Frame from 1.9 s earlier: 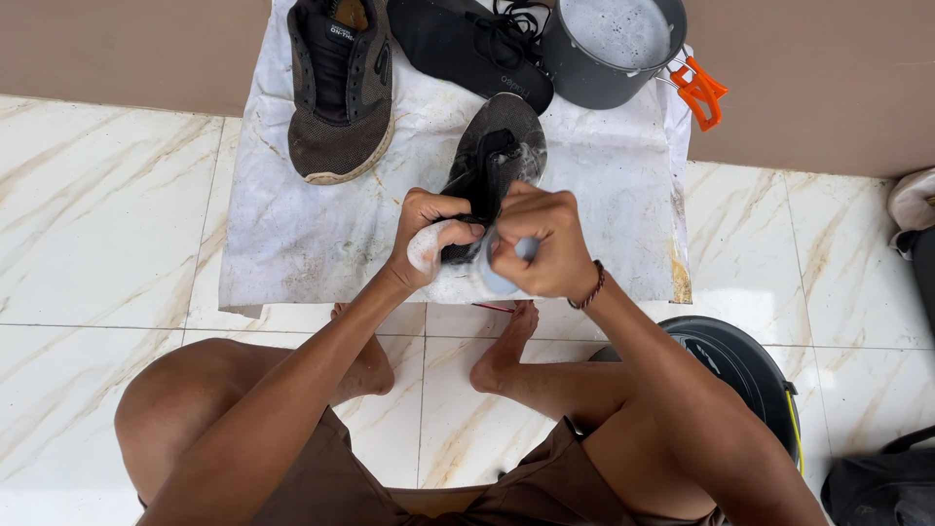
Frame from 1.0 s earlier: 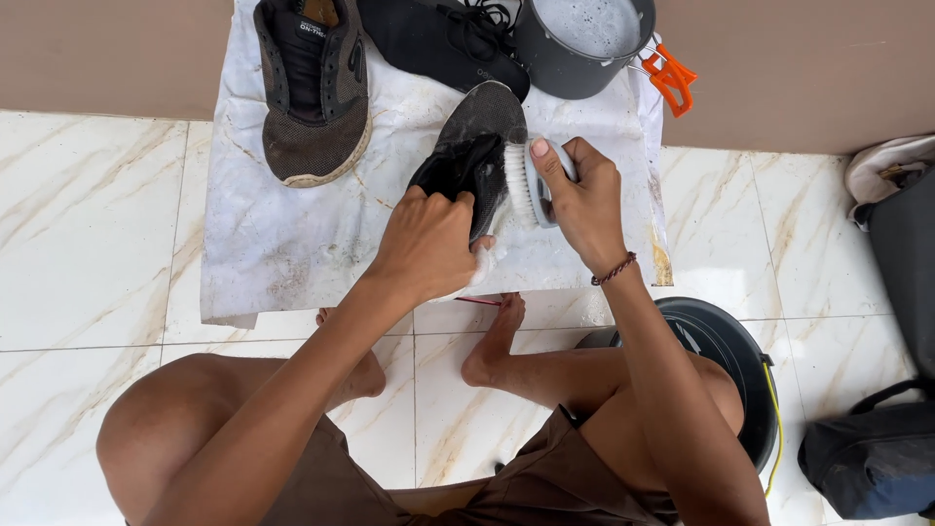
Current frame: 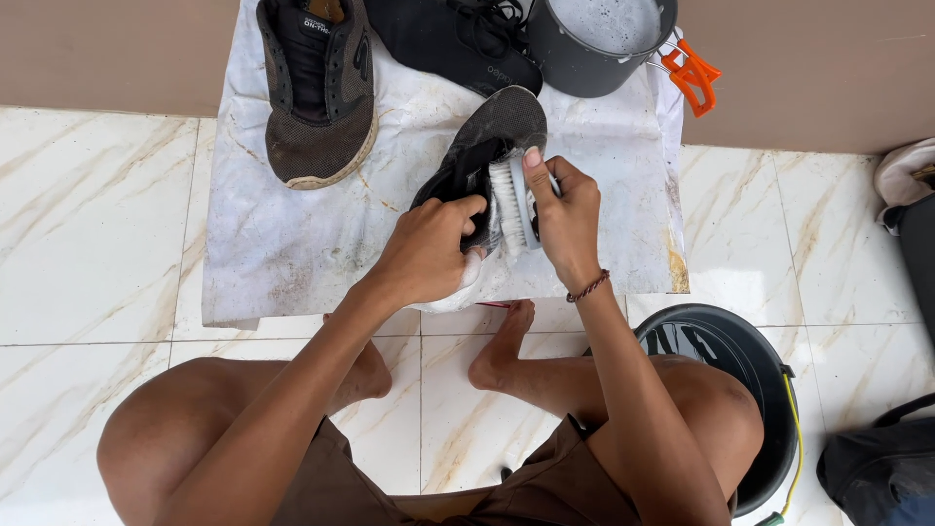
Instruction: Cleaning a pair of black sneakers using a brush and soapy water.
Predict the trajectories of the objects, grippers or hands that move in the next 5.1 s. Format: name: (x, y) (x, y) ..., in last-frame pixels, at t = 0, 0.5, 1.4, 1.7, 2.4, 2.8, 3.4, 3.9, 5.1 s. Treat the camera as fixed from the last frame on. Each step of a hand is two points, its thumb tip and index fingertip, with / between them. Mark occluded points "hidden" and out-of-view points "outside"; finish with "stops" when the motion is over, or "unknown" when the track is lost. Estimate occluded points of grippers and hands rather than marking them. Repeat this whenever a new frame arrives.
black mesh sneaker with white sole: (473, 175) (475, 187) (483, 162) (482, 160) stops
gray-blue scrub brush with white bristles: (519, 200) (528, 208) (539, 214) (517, 239) (508, 252) (504, 253) (493, 266) (537, 214) (487, 279)
left hand: (473, 257)/(490, 213) (432, 267)/(461, 237) (481, 224)/(490, 228) (478, 214)/(494, 221) (475, 210)/(487, 214) (480, 219)/(495, 221) (479, 224)/(495, 222) (480, 222)/(503, 221) (467, 215)/(478, 226)
right hand: (535, 152)/(536, 192) (560, 168)/(543, 205) (536, 188)/(557, 219) (507, 221)/(542, 255) (496, 233)/(524, 267) (495, 234)/(512, 268) (489, 240)/(509, 274) (555, 189)/(567, 230) (484, 254)/(498, 289)

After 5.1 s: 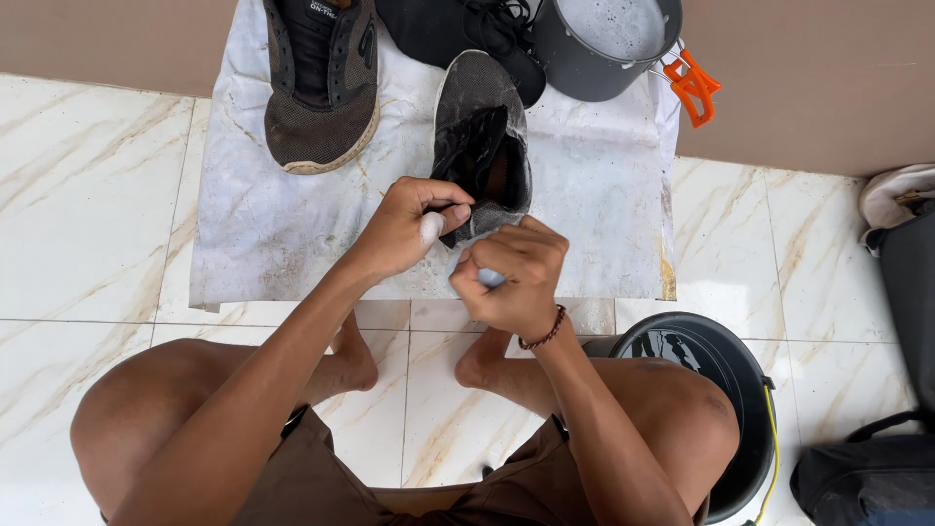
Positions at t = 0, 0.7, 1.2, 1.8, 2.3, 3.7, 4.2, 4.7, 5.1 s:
gray-blue scrub brush with white bristles: (485, 270) (542, 214) (526, 220) (491, 257) (508, 246) (528, 215) (517, 229) (515, 228) (528, 214)
right hand: (484, 245)/(496, 281) (556, 193)/(568, 230) (537, 199)/(551, 239) (497, 230)/(513, 266) (517, 225)/(529, 262) (549, 193)/(557, 234) (528, 201)/(545, 240) (531, 204)/(544, 240) (546, 189)/(558, 227)

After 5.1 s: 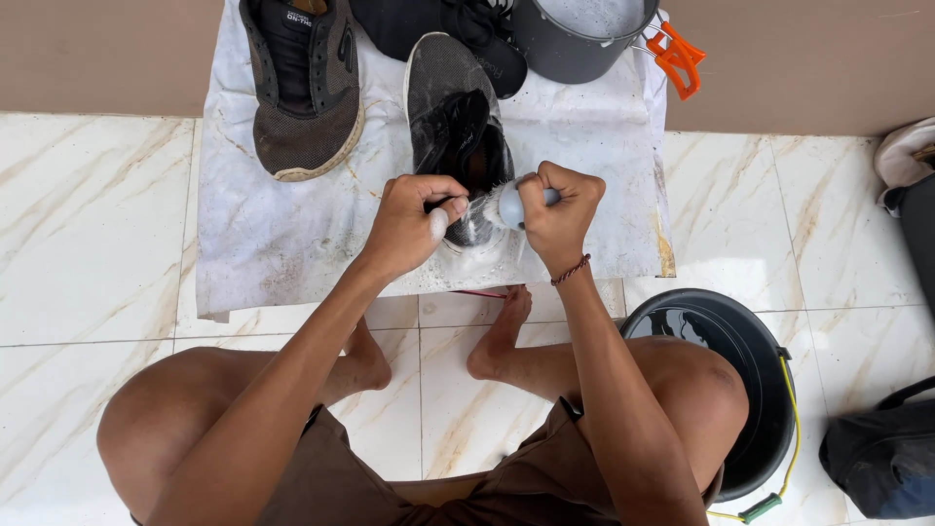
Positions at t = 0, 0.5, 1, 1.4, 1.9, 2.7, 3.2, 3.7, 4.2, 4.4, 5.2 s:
gray-blue scrub brush with white bristles: (516, 205) (537, 192) (527, 172) (514, 184) (507, 147) (497, 196) (516, 170) (540, 148) (541, 159) (519, 199) (514, 207)
left hand: (461, 201)/(471, 205) (462, 207)/(471, 214) (480, 239)/(493, 211) (478, 237)/(492, 229) (476, 236)/(489, 230) (456, 237)/(478, 238) (462, 234)/(483, 234) (462, 236)/(482, 236) (473, 233)/(482, 239) (471, 232)/(482, 234) (453, 227)/(471, 208)
right hand: (532, 178)/(546, 215) (564, 166)/(564, 203) (516, 149)/(539, 180) (495, 158)/(526, 178) (481, 140)/(521, 150) (480, 169)/(510, 186) (493, 158)/(529, 173) (513, 133)/(546, 155) (507, 149)/(545, 163) (494, 178)/(526, 188) (507, 171)/(526, 201)

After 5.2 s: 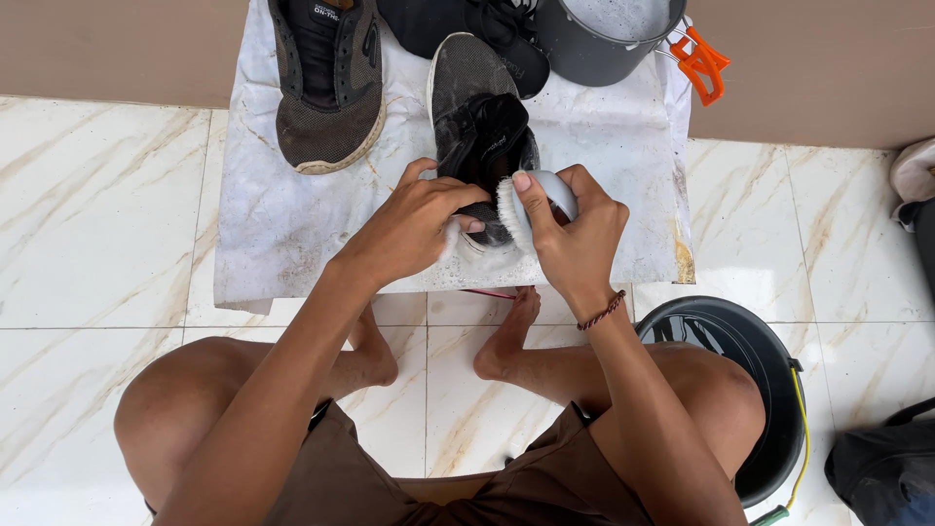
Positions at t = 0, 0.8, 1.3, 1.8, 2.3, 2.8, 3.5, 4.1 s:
black mesh sneaker with white sole: (484, 140) (478, 145) (477, 150) (477, 174) (461, 177) (458, 171) (459, 161) (446, 183)
gray-blue scrub brush with white bristles: (533, 207) (620, 182) (609, 187) (613, 180) (603, 164) outside outside (562, 127)
left hand: (470, 225)/(488, 208) (522, 220)/(532, 193) (506, 204)/(528, 200) (465, 175)/(488, 136) (460, 211)/(445, 126) (493, 215)/(507, 182) (459, 141)/(441, 157) (454, 123)/(455, 148)
right hand: (528, 171)/(545, 202) (606, 166)/(620, 192) (586, 170)/(603, 198) (595, 167)/(606, 191) (595, 134)/(609, 164) outside outside (555, 99)/(577, 137)

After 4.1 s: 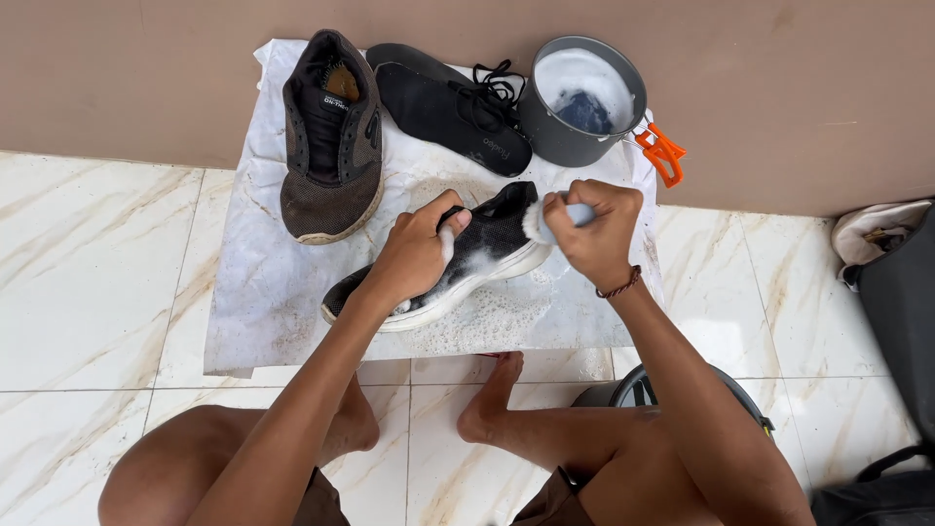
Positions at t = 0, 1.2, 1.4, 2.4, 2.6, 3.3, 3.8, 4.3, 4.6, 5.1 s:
black mesh sneaker with white sole: (450, 263) (452, 251) (453, 246) (449, 251) (443, 255) (459, 251) (439, 250) (446, 238) (445, 263) (445, 264)
gray-blue scrub brush with white bristles: (555, 218) (539, 239) (541, 234) (551, 209) (479, 256) (537, 206) (467, 255) (430, 286) (544, 227) (547, 221)
left hand: (459, 212)/(459, 232) (452, 202)/(451, 218) (452, 201)/(451, 218) (449, 192)/(466, 212) (449, 192)/(454, 218) (449, 203)/(455, 224) (446, 190)/(447, 214) (448, 197)/(470, 204) (473, 215)/(492, 213) (456, 225)/(482, 216)
right hand: (549, 194)/(569, 226) (522, 223)/(537, 253) (533, 219)/(547, 248) (540, 191)/(548, 225) (482, 218)/(495, 251) (530, 181)/(543, 218) (464, 229)/(468, 259) (435, 257)/(444, 290) (538, 211)/(541, 248) (539, 204)/(544, 240)

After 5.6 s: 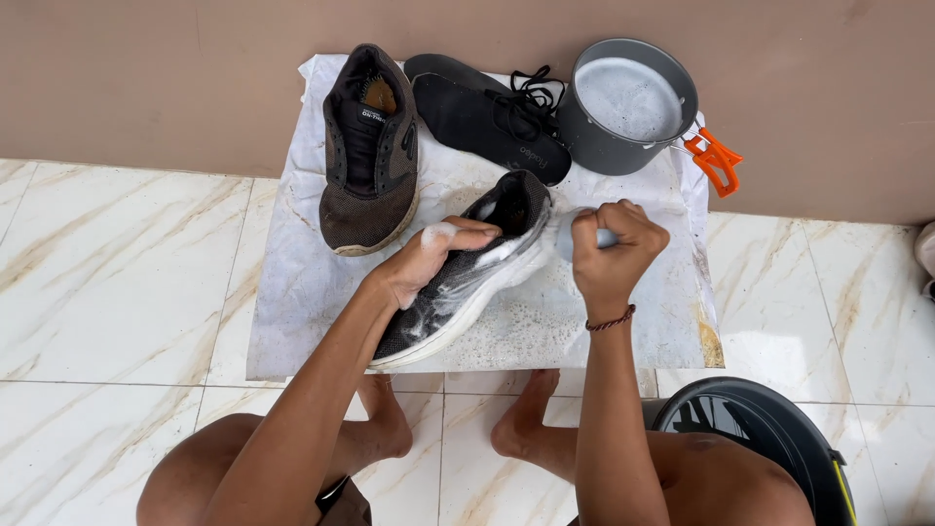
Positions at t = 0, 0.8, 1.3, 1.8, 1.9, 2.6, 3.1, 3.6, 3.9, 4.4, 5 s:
black mesh sneaker with white sole: (460, 278) (445, 271) (438, 274) (439, 277) (436, 274) (434, 283) (435, 284) (434, 284) (433, 281) (433, 282) (430, 289)
gray-blue scrub brush with white bristles: (584, 237) (589, 242) (568, 251) (572, 255) (568, 254) (561, 261) (569, 247) (575, 264) stops
left hand: (469, 235)/(498, 232) (502, 287)/(529, 258) (517, 283)/(542, 242) (519, 286)/(542, 254) (518, 283)/(541, 253) (519, 280)/(535, 233) (519, 285)/(541, 241) (521, 296)/(544, 258) (522, 299)/(544, 260) (526, 306)/(540, 263) (526, 283)/(529, 248)
right hand: (582, 215)/(582, 249) (606, 198)/(600, 242) (597, 209)/(580, 246) (601, 214)/(585, 254) (601, 216)/(582, 257) (600, 217)/(579, 255) (597, 205)/(585, 243) (597, 212)/(580, 248) stops

